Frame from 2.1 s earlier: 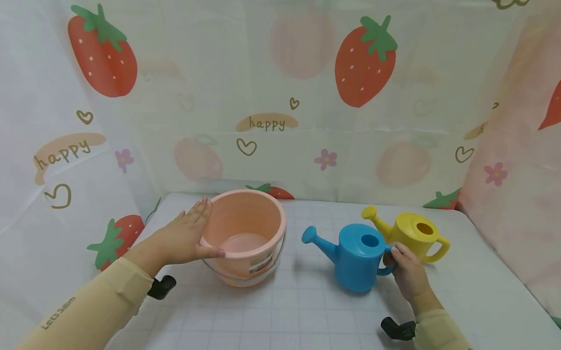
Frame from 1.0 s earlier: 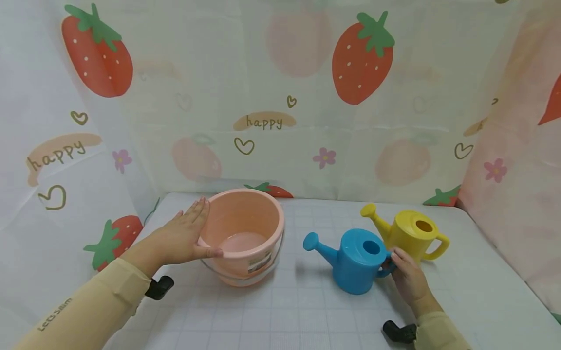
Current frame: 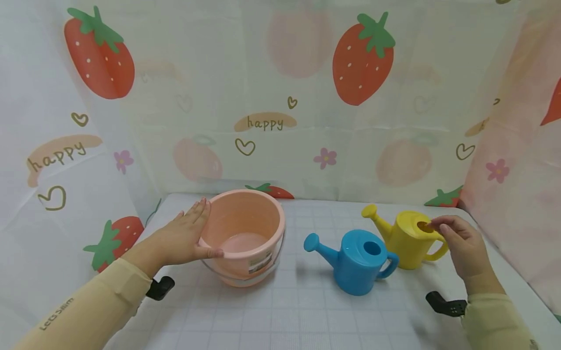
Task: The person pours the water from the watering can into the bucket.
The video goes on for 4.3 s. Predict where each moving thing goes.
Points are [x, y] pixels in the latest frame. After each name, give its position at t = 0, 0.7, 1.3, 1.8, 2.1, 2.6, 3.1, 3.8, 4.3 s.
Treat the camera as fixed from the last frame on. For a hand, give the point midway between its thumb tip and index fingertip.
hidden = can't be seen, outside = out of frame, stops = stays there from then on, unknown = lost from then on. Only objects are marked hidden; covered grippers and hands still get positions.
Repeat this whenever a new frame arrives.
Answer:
yellow watering can: [411, 238] [411, 238] [410, 240] [411, 239] [416, 228] [424, 210] [420, 191] [375, 177] [344, 181]
right hand: [420, 221] [431, 230] [421, 239] [424, 238] [429, 229] [438, 209] [437, 189] [394, 170] [363, 169]

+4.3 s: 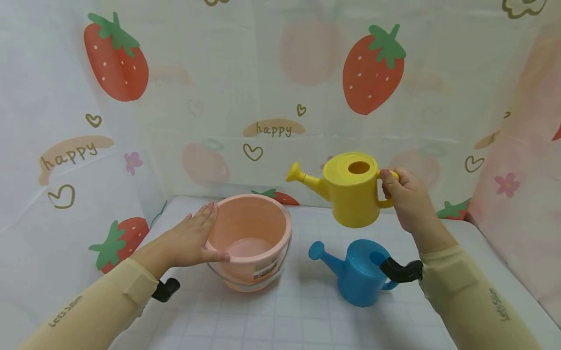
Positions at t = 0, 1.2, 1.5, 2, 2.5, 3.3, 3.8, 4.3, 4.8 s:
yellow watering can: [353, 190] [319, 202] [318, 199] [317, 196] stops
right hand: [372, 178] [329, 184] [325, 181] [322, 176] [321, 175] [319, 174] stops

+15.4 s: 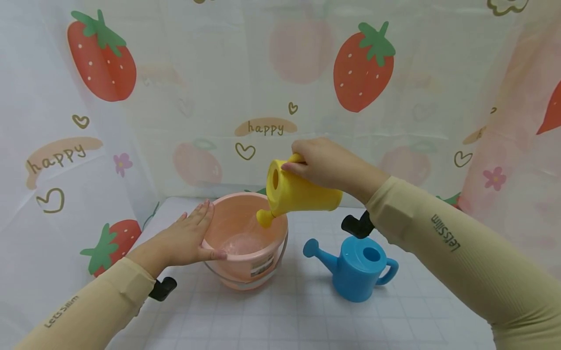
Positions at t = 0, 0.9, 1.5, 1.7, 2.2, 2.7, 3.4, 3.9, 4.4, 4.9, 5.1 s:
yellow watering can: [302, 188] [298, 189] [299, 190] [298, 190] [295, 191] [293, 191] [289, 191] stops
right hand: [286, 170] [281, 172] [281, 173] [280, 174] [278, 176] [275, 178] [269, 178] stops

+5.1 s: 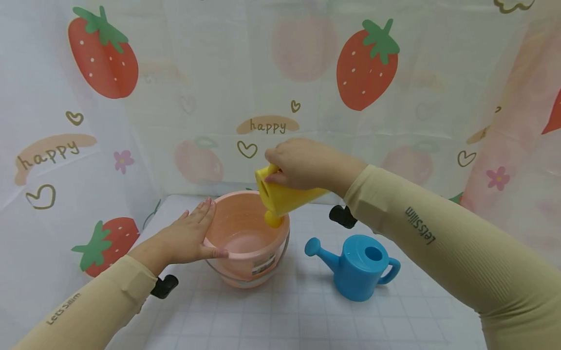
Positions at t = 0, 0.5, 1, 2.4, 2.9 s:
yellow watering can: [290, 192] [305, 184] [320, 183] [316, 193] hidden
right hand: [269, 178] [287, 171] [315, 165] [335, 173] unknown

